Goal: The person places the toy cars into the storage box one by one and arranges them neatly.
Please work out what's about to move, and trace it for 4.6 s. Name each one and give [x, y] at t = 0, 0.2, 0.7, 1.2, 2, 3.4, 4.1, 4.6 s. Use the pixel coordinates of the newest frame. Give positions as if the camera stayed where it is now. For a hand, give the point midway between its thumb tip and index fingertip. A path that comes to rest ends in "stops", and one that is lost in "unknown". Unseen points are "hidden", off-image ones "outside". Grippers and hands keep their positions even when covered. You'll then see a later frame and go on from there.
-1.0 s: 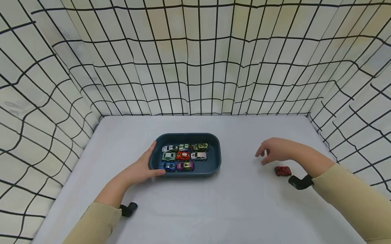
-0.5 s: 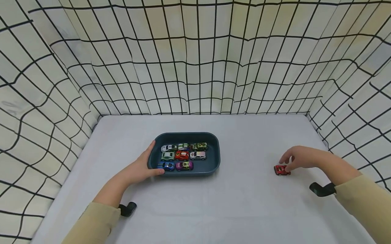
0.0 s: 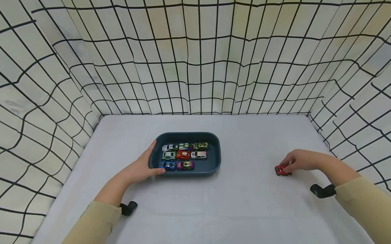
red toy car: [283, 171] [284, 170] [284, 171] [284, 172] [284, 173] [209, 151] [200, 164] [200, 165]
right hand: [274, 170] [274, 170] [274, 170] [275, 171] [275, 173] [202, 152] [193, 163] [193, 165]

